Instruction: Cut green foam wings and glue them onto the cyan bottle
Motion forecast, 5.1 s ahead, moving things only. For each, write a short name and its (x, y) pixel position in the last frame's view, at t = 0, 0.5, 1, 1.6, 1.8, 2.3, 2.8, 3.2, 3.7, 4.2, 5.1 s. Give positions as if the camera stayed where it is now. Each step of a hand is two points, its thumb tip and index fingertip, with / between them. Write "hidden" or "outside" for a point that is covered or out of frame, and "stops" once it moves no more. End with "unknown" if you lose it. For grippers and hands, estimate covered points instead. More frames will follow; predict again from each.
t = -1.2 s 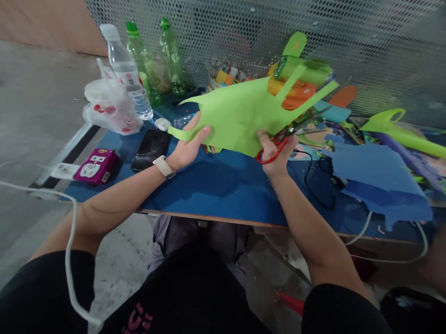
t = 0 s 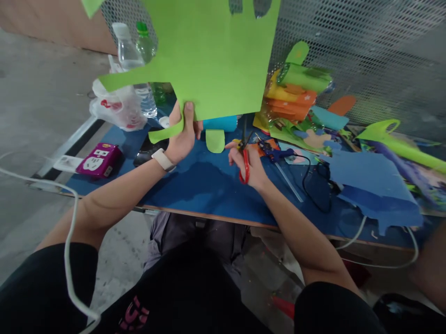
large green foam sheet: (213, 56) (219, 64) (230, 76) (232, 73) (230, 71) (226, 67) (231, 68) (228, 66) (233, 71) (240, 77) (245, 78)
red and yellow scissors: (244, 151) (228, 157) (233, 155) (237, 154) (236, 152) (235, 152) (239, 152) (238, 150) (240, 149) (243, 148) (246, 147)
left hand: (192, 96)/(197, 116) (199, 108)/(204, 121) (215, 119)/(211, 132) (212, 118)/(211, 131) (214, 121)/(211, 131) (214, 119)/(212, 130) (217, 122)/(217, 134) (219, 122)/(214, 135) (219, 123)/(215, 135) (222, 124)/(219, 138) (224, 125)/(219, 138)
right hand: (229, 148)/(227, 151) (213, 151)/(220, 170) (220, 147)/(224, 168) (223, 143)/(227, 168) (222, 143)/(227, 167) (220, 146)/(227, 171) (229, 141)/(229, 171) (227, 141)/(230, 171) (229, 140)/(234, 169) (233, 139)/(236, 169) (240, 135)/(241, 165)

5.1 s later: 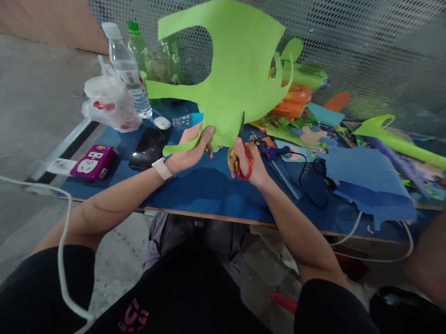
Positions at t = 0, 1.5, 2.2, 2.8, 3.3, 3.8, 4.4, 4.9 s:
large green foam sheet: (237, 76) (219, 91) (216, 101) (220, 112) (228, 108) (224, 111) (229, 111) (230, 116)
red and yellow scissors: (240, 146) (233, 150) stops
left hand: (217, 124)/(213, 137) (220, 133)/(215, 128) (216, 131)/(220, 131) (221, 138)/(221, 128) (223, 140)/(222, 123) (218, 133)/(218, 123) (214, 129)/(215, 115) (216, 129)/(216, 116)
right hand: (234, 134)/(236, 164) (229, 141)/(232, 168) (227, 138)/(222, 170) (234, 135)/(221, 167) (235, 135)/(226, 167) (225, 141)/(231, 169) (222, 145)/(237, 170) (220, 146)/(234, 170)

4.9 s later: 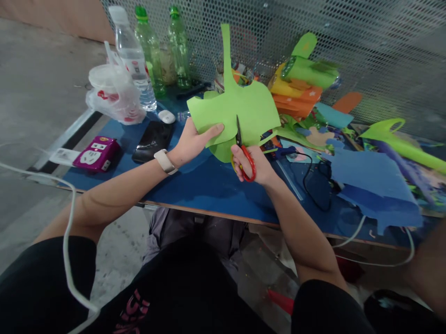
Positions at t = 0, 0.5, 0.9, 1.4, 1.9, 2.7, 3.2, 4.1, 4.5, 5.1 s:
large green foam sheet: (238, 111) (239, 122) (240, 123) (235, 116) (245, 124) (244, 120) (248, 112) (234, 117) (231, 119) (228, 114)
red and yellow scissors: (240, 148) (242, 147) (243, 148) (240, 150) (244, 149) (247, 144) (249, 144) (239, 150) (238, 150) (235, 151)
left hand: (223, 125)/(224, 111) (224, 123)/(224, 118) (226, 126)/(223, 123) (221, 118)/(217, 120) (225, 130)/(209, 131) (218, 122)/(209, 113) (238, 132)/(227, 138) (232, 132)/(228, 138) (228, 129)/(228, 127) (224, 122)/(224, 127)
right hand: (227, 142)/(239, 168) (230, 141)/(241, 167) (233, 140)/(242, 167) (226, 146)/(242, 169) (231, 147)/(247, 169) (233, 138)/(243, 166) (241, 139)/(242, 162) (227, 147)/(237, 171) (222, 149)/(237, 170) (222, 148)/(240, 172)

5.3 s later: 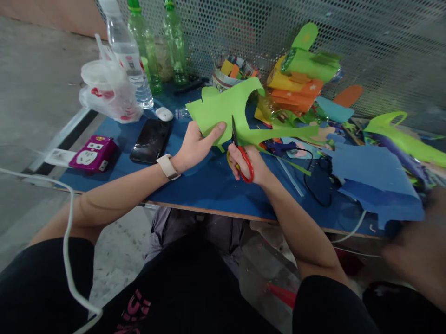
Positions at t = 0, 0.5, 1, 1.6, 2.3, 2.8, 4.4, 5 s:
large green foam sheet: (227, 111) (229, 111) (230, 114) (235, 122) (238, 124) (244, 126) (245, 136) (241, 132)
left hand: (226, 122)/(225, 124) (223, 118)/(221, 128) (223, 116)/(219, 129) (225, 119)/(216, 136) (226, 120)/(214, 139) (229, 120)/(209, 140) (229, 121)/(215, 128) (231, 121)/(211, 132)

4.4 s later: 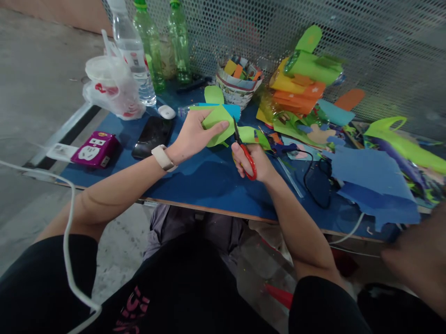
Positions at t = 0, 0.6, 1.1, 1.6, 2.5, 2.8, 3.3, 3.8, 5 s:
large green foam sheet: (247, 135) (244, 132) (245, 129) (245, 132) (245, 133) (244, 135) (231, 148) stops
oval green foam wing: hidden hidden hidden hidden hidden hidden (220, 133) (219, 131) (228, 125)
left hand: (232, 120)/(217, 127) (234, 120)/(214, 131) (229, 115)/(213, 130) (230, 117)/(209, 129) (234, 120)/(209, 134) (235, 123)/(207, 135) (236, 123)/(210, 136) (230, 119)/(217, 130) (232, 119)/(218, 115)

